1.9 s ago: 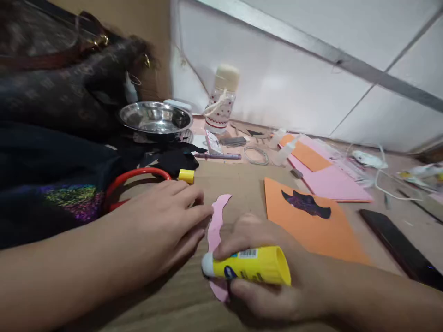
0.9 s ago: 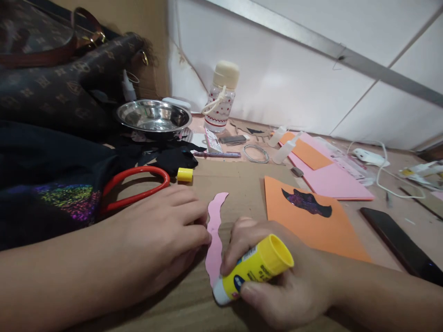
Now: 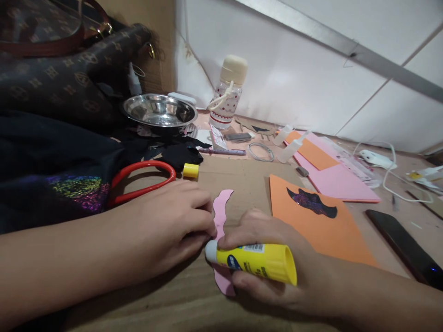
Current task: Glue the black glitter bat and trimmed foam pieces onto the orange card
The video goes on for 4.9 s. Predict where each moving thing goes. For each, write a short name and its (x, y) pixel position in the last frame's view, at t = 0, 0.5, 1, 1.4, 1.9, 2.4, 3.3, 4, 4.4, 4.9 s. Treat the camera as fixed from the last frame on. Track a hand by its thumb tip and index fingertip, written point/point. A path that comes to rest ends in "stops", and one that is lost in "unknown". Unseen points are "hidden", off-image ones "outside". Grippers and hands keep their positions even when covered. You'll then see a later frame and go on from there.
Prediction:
yellow glue stick: (253, 261) (259, 277) (279, 236) (259, 241) (291, 287) (270, 276) (274, 286) (317, 237) (259, 249) (286, 242)
wavy pink foam cutout: (219, 236) (220, 239) (220, 242) (219, 246) (220, 241) (220, 240) (220, 241) (220, 241) (219, 239) (222, 237)
left hand: (209, 231)/(212, 245) (209, 230)/(213, 244) (209, 229)/(213, 245) (212, 226)/(216, 244) (209, 227)/(216, 244) (208, 231)/(215, 244) (209, 230)/(213, 242) (208, 229)/(216, 244) (208, 228)/(213, 243) (210, 227)/(222, 245)
right hand: (220, 284)/(219, 259) (231, 320)/(223, 288) (251, 246)/(251, 239) (231, 251)/(229, 244) (261, 325)/(259, 306) (237, 296)/(244, 289) (240, 310)/(243, 300) (301, 246)/(274, 237) (228, 261)/(229, 253) (251, 252)/(253, 243)

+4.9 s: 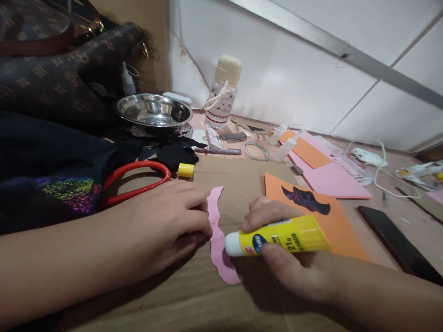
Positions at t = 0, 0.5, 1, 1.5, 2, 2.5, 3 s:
yellow glue stick: (278, 238) (256, 248) (288, 253) (260, 258) (261, 261) (293, 272) (276, 279)
left hand: (205, 226)/(217, 244) (203, 229)/(208, 244) (204, 226)/(215, 242) (204, 230)/(209, 243) (203, 229)/(208, 242) (204, 228)/(210, 242) (206, 229)/(214, 244)
right hand: (245, 249)/(245, 241) (229, 257)/(230, 258) (251, 270)/(254, 264) (232, 266)/(245, 276) (229, 283)/(234, 277) (250, 289)/(268, 287) (240, 303)/(251, 298)

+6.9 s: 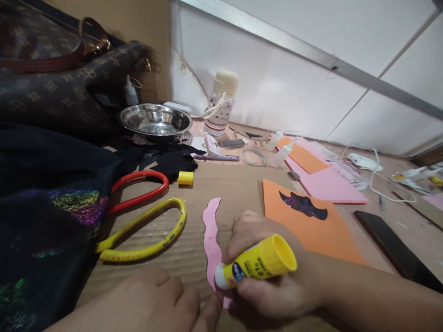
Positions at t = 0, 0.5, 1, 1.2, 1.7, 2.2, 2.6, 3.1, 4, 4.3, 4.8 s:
yellow glue stick: (256, 263) (243, 241) (249, 276) (242, 285) (249, 262) (250, 256) (248, 270) (249, 287) (260, 293) (262, 298) (256, 290)
right hand: (225, 293)/(227, 274) (217, 257)/(217, 239) (214, 324)/(216, 288) (205, 324)/(207, 284) (217, 286)/(221, 266) (220, 275)/(221, 260) (216, 297)/(219, 277) outside/(216, 302) outside/(231, 314) outside/(241, 323) outside/(226, 311)

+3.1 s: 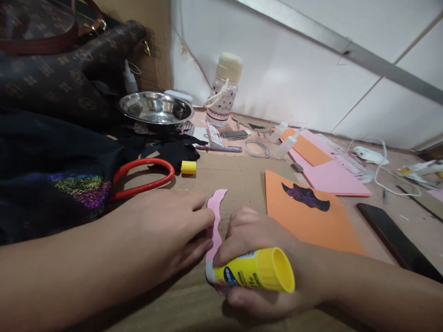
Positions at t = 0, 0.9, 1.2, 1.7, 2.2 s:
yellow glue stick: (251, 270) (261, 275) (263, 280) (257, 272) (306, 248)
right hand: (219, 312)/(219, 283) (239, 331)/(233, 294) (235, 325)/(242, 302) (229, 325)/(228, 291) (280, 284)/(260, 248)

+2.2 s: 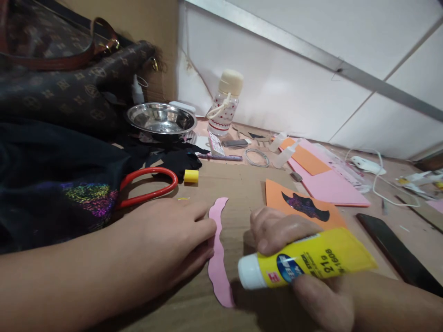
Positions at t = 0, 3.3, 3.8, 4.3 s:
yellow glue stick: (305, 260) (246, 185) (238, 189) (247, 167)
wavy pink foam cutout: (217, 253) hidden hidden (212, 233)
right hand: (281, 296)/(261, 260) (225, 186)/(224, 183) (220, 190)/(218, 181) (240, 168)/(250, 161)

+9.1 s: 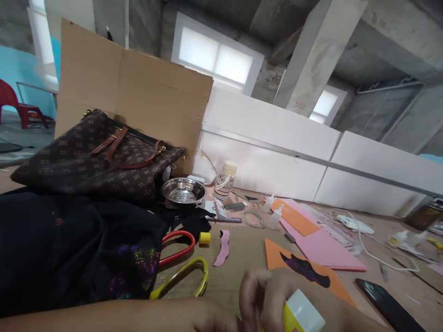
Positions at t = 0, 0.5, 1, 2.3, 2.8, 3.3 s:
yellow glue stick: (299, 318) (229, 254) hidden (241, 292) (261, 214) (261, 215)
yellow glue stick cap: (204, 238) (204, 238) (207, 227) hidden (265, 205) (265, 205)
left hand: outside (237, 265)/(237, 265) unknown
right hand: outside (222, 240)/(211, 219) (200, 241)/(199, 228) (254, 308)/(231, 276) (257, 207)/(260, 203) (242, 247)/(225, 243)

